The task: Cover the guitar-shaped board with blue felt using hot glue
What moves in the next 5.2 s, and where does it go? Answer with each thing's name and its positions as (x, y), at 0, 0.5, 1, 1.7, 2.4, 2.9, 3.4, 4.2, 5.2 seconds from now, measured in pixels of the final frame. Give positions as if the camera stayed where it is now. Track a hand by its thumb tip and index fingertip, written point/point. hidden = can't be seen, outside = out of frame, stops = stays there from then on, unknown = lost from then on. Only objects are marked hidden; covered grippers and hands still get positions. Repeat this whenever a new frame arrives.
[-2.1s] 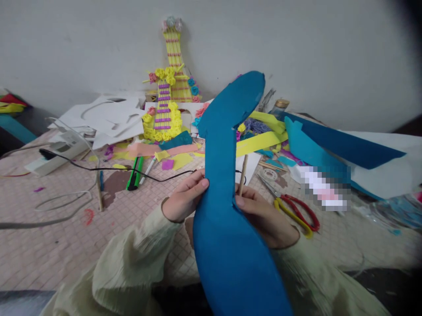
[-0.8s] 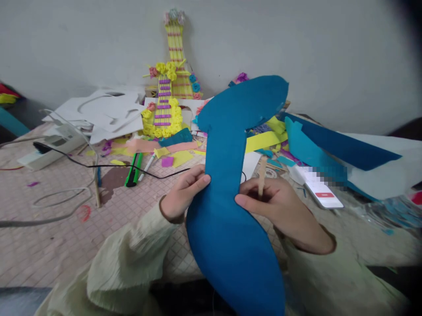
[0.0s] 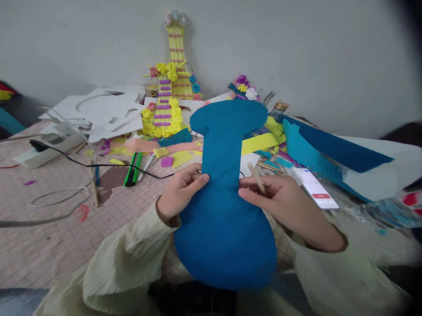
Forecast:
blue felt-covered guitar-shaped board: (223, 195) (218, 180) (216, 182) (214, 188) (213, 187) (212, 187) (212, 184) (217, 203) (217, 196)
thin wooden stick: (257, 179) (270, 183) (249, 183) (240, 184) (238, 186) (235, 187) (233, 190) (298, 184) (247, 182)
left hand: (209, 176)/(210, 176) (203, 170)/(202, 167) (205, 171)/(203, 168) (208, 173)/(205, 170) (208, 174)/(205, 170) (207, 173)/(205, 170) (206, 173)/(204, 171) (205, 174)/(205, 175) (208, 176)/(208, 174)
right hand: (241, 191)/(236, 188) (276, 196)/(268, 181) (258, 195)/(249, 182) (250, 197)/(237, 183) (242, 189)/(234, 179) (238, 195)/(228, 181) (236, 199)/(228, 187) (301, 194)/(291, 183) (228, 184)/(241, 196)

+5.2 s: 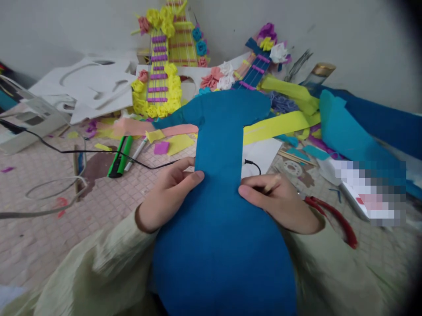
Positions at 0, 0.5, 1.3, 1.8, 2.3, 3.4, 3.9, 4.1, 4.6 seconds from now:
blue felt-covered guitar-shaped board: (219, 206) (220, 201) (217, 198) (217, 209) stops
thin wooden stick: (269, 187) (268, 185) (269, 180) (293, 166) (297, 170) (292, 177) (292, 179) (297, 175) (298, 177)
right hand: (237, 189)/(255, 206) (239, 187)/(258, 208) (242, 184)/(238, 193) (306, 142)/(284, 147) (327, 139)/(300, 165) (320, 149)/(288, 177) (323, 153)/(286, 180) (324, 149)/(290, 178) (320, 151)/(290, 180)

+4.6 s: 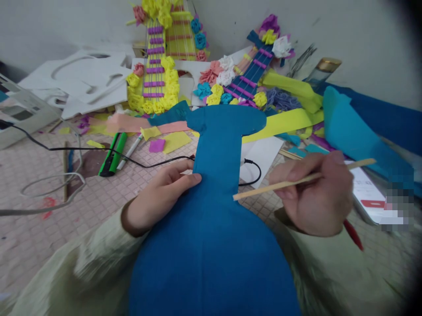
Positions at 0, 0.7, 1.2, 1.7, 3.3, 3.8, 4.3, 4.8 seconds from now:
blue felt-covered guitar-shaped board: (214, 213) (214, 215) (238, 220) (231, 229) hidden hidden (224, 196) (224, 194)
thin wooden stick: (304, 179) (304, 181) (285, 199) (266, 177) (259, 177) (245, 189) (289, 162) (288, 162)
left hand: (207, 177)/(209, 173) (208, 176)/(209, 173) (219, 183)/(227, 173) (230, 189)/(232, 176) unknown
right hand: (330, 151)/(295, 182) (330, 149)/(294, 183) (277, 151)/(285, 172) (245, 195)/(252, 196) (251, 186)/(239, 194) (230, 196)/(219, 202) (259, 176)/(257, 180) (257, 175)/(256, 179)

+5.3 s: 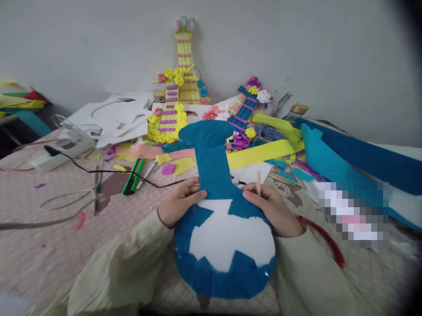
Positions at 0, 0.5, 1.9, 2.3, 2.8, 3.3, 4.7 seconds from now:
blue felt-covered guitar-shaped board: (220, 207) (202, 207) (193, 257) (191, 259) (177, 249) (209, 186) (215, 207)
thin wooden stick: (258, 184) (280, 169) hidden hidden hidden hidden hidden
white hot glue gun: (223, 178) (223, 178) (223, 178) (223, 178) (246, 169) (272, 161) (252, 176)
left hand: (209, 192)/(212, 184) (192, 192)/(195, 181) (188, 256)/(172, 205) (181, 243)/(182, 227) (168, 247)/(168, 224) (203, 177)/(199, 169) (212, 194)/(212, 196)
right hand: (244, 190)/(240, 192) (279, 172)/(269, 175) (216, 230)/(209, 229) (232, 182)/(234, 180) (242, 165)/(245, 171) (261, 158)/(255, 163) (237, 193)/(240, 187)

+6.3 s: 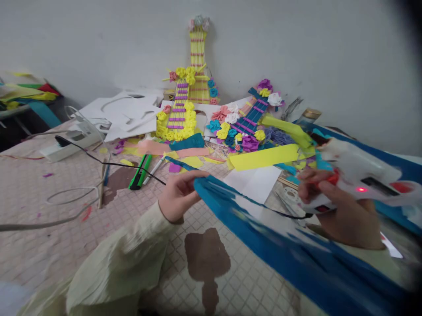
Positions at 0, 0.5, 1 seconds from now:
blue felt-covered guitar-shaped board: (277, 233) (235, 227) (232, 230)
white hot glue gun: (353, 176) (306, 236) (299, 247)
left hand: (208, 190)/(212, 180) (212, 209)/(220, 198) (216, 219)/(223, 204)
right hand: (316, 183)/(313, 186) (277, 238)/(274, 223) (281, 235)/(270, 229)

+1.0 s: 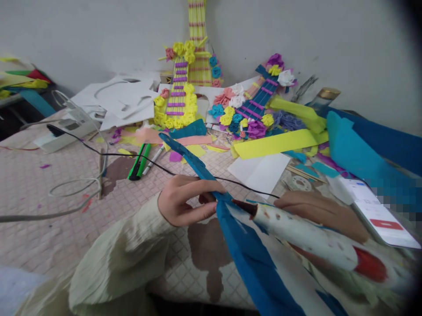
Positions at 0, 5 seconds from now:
right hand: (296, 227)/(281, 221) (240, 163)/(245, 174)

